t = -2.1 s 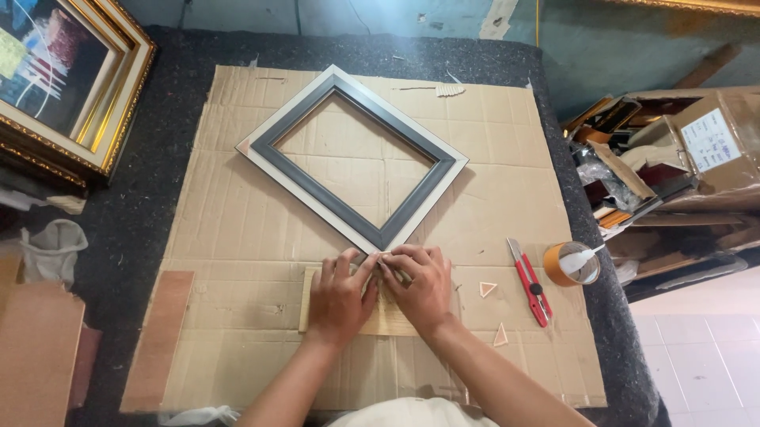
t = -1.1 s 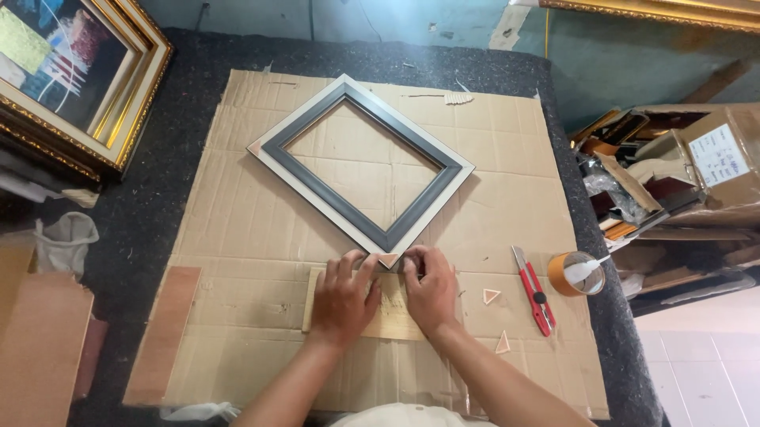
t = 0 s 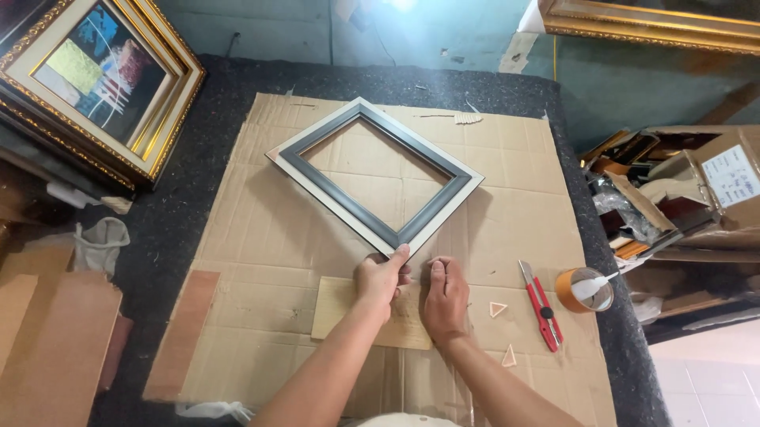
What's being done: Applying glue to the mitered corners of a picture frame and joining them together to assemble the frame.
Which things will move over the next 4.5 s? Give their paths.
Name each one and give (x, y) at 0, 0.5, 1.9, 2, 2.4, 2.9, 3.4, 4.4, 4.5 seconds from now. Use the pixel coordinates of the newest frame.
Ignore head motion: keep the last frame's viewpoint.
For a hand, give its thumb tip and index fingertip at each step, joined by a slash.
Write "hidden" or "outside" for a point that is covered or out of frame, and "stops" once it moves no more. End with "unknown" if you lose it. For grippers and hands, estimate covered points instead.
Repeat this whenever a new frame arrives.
grey and white picture frame: (375, 173) (397, 190) (411, 205) stops
small white glue bottle: (589, 287) (589, 287) (589, 287) (589, 287) (592, 285) (594, 283) (593, 279) (436, 312) (433, 315)
left hand: (408, 248)/(400, 261) (402, 269)/(393, 286) (372, 288)/(375, 300) (381, 295)/(378, 310) (383, 284)/(390, 307) (376, 283)/(383, 302) (386, 289)/(386, 302) (395, 313)/(390, 286) (395, 313)/(389, 286)
right hand: (441, 263)/(429, 263) (465, 263)/(446, 268) (451, 312)/(440, 299) (483, 300)/(477, 303) (604, 290)/(622, 286) (599, 275)/(611, 274) (593, 276)/(604, 275) (424, 319)/(434, 323) (419, 319)/(436, 332)

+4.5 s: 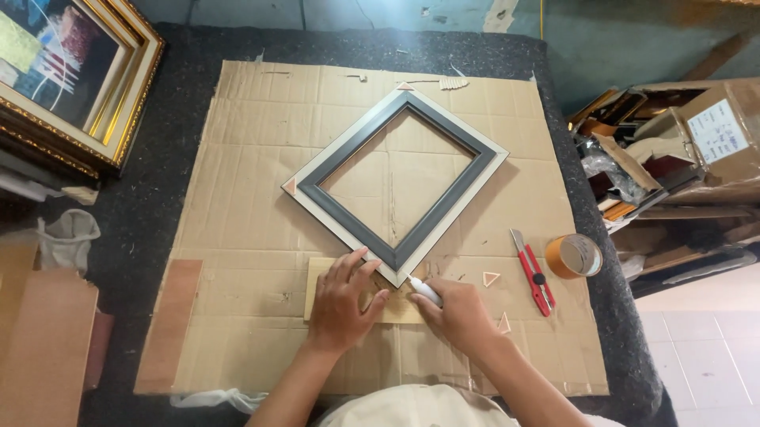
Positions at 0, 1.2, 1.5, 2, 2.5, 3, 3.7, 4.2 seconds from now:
small white glue bottle: (425, 291) (424, 291) (425, 293) (424, 293) (419, 296) (415, 291) (537, 245) (591, 252)
right hand: (412, 296)/(430, 308) (413, 295)/(417, 295) (414, 298)/(418, 298) (414, 297)/(420, 300) (405, 299)/(413, 302) (403, 296)/(409, 299) (531, 251)/(533, 245) (584, 246)/(591, 249)

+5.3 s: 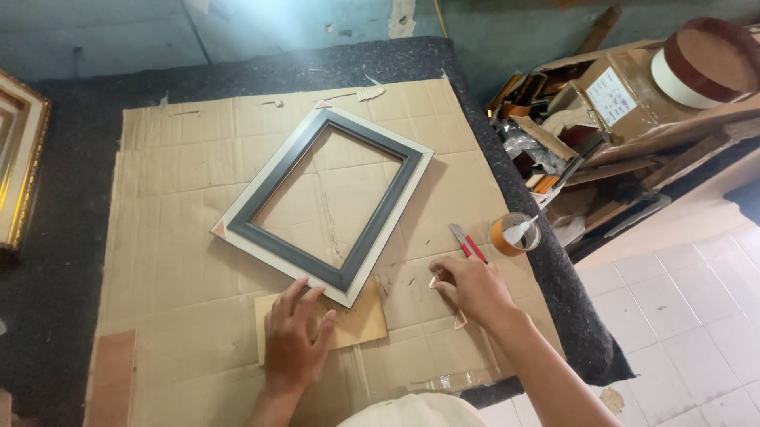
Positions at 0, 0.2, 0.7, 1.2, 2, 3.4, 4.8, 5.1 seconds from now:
small triangular corner ornament: (436, 281) (435, 282) (434, 284) (433, 285) (434, 282) (434, 282) (345, 303) (344, 304)
right hand: (434, 285)/(434, 272) (439, 285)/(436, 282) (435, 289)/(434, 279) (439, 288)/(434, 289) (434, 288)/(434, 281) (447, 289)/(429, 277) (346, 303)/(346, 293) (349, 301)/(348, 294)

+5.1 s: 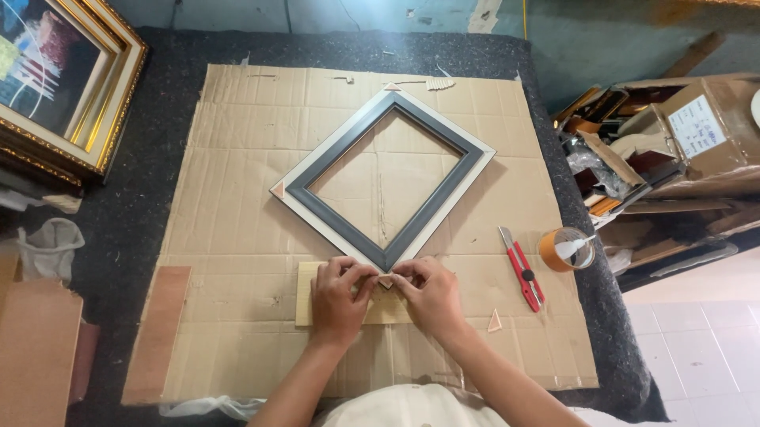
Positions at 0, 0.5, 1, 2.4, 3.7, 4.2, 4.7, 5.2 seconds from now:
grey and white picture frame: (385, 179) (385, 179) (385, 179) (385, 179) (385, 179) (385, 179) (376, 173) (368, 186)
small triangular corner ornament: (278, 190) (278, 190) (278, 190) (278, 190) (278, 190) (278, 190) (263, 175) (257, 145)
left hand: (375, 274)/(375, 275) (376, 273)/(375, 273) (375, 274)/(375, 273) (383, 298)/(399, 275) (369, 301)/(388, 282) (368, 287)/(360, 277) (375, 266)/(368, 277) (347, 268)/(332, 274)
right hand: (392, 277)/(392, 270) (392, 278)/(394, 272) (392, 279)/(392, 274) (419, 286)/(406, 266) (414, 284)/(407, 275) (414, 281)/(408, 275) (413, 282)/(408, 276) (453, 242)/(434, 239)

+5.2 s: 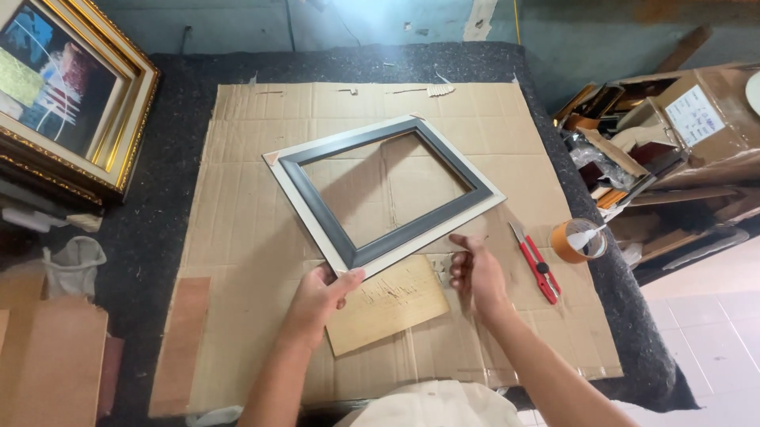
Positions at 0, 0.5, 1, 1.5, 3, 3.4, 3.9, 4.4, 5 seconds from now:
grey and white picture frame: (380, 191) (392, 213) (386, 186) stops
small white glue bottle: (583, 238) (583, 238) (583, 238) (583, 238) (591, 235) (587, 231) (450, 267) (439, 296) (439, 294)
small triangular corner ornament: (272, 158) (303, 158) (365, 106) stops
small triangular corner ornament: (512, 317) (512, 317) (512, 317) hidden (370, 280) (370, 286) (382, 283) (389, 287) (391, 288)
left hand: (370, 268)/(354, 275) (301, 270)/(298, 276) (379, 267)/(356, 246) (405, 300)/(392, 257) (371, 281)/(378, 275) (371, 292)/(380, 290) (385, 286)/(387, 280) (384, 291)/(392, 273) (382, 293)/(393, 273)
right hand: (469, 239)/(449, 238) (505, 255)/(496, 258) (418, 286)/(413, 294) (483, 292)/(475, 279) (586, 229)/(588, 246) (587, 226)/(595, 234) (442, 281)/(451, 256) (426, 303)/(436, 314) (423, 297)/(433, 310)

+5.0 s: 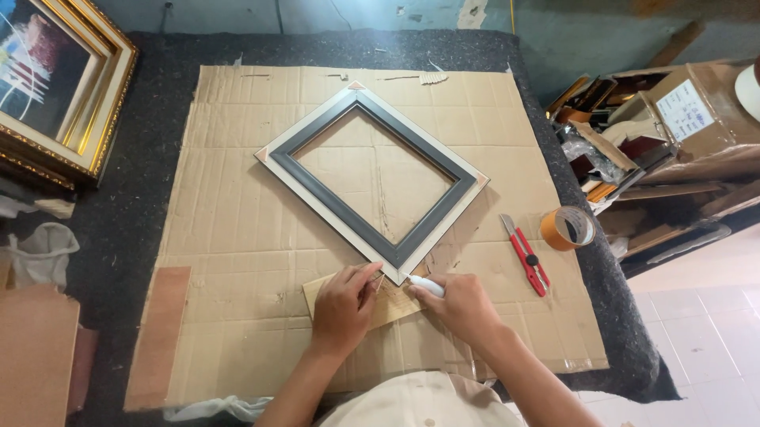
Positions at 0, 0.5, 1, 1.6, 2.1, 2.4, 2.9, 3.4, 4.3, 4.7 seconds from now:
small white glue bottle: (427, 286) (425, 287) (428, 286) (415, 288) (417, 286) (485, 246) (580, 221) (575, 221) stops
small triangular corner ornament: (379, 280) (378, 281) (378, 280) (374, 274) (375, 275) (370, 272) (371, 273) (371, 272) (397, 279) (398, 277)
left hand: (369, 284)/(381, 264) (373, 283)/(380, 265) (374, 284)/(380, 266) (374, 282)/(375, 264) (373, 282)/(375, 264) (365, 278)/(370, 263) (368, 279)/(371, 265) (366, 277)/(370, 265) (391, 278)/(397, 277) (378, 269)/(381, 258)
right hand: (411, 288)/(421, 302) (411, 287)/(421, 303) (411, 288)/(431, 309) (403, 290)/(411, 300) (403, 289)/(413, 302) (483, 247)/(490, 275) (578, 216)/(579, 225) (586, 218)/(591, 215) (395, 289)/(402, 267) (398, 284)/(409, 262)

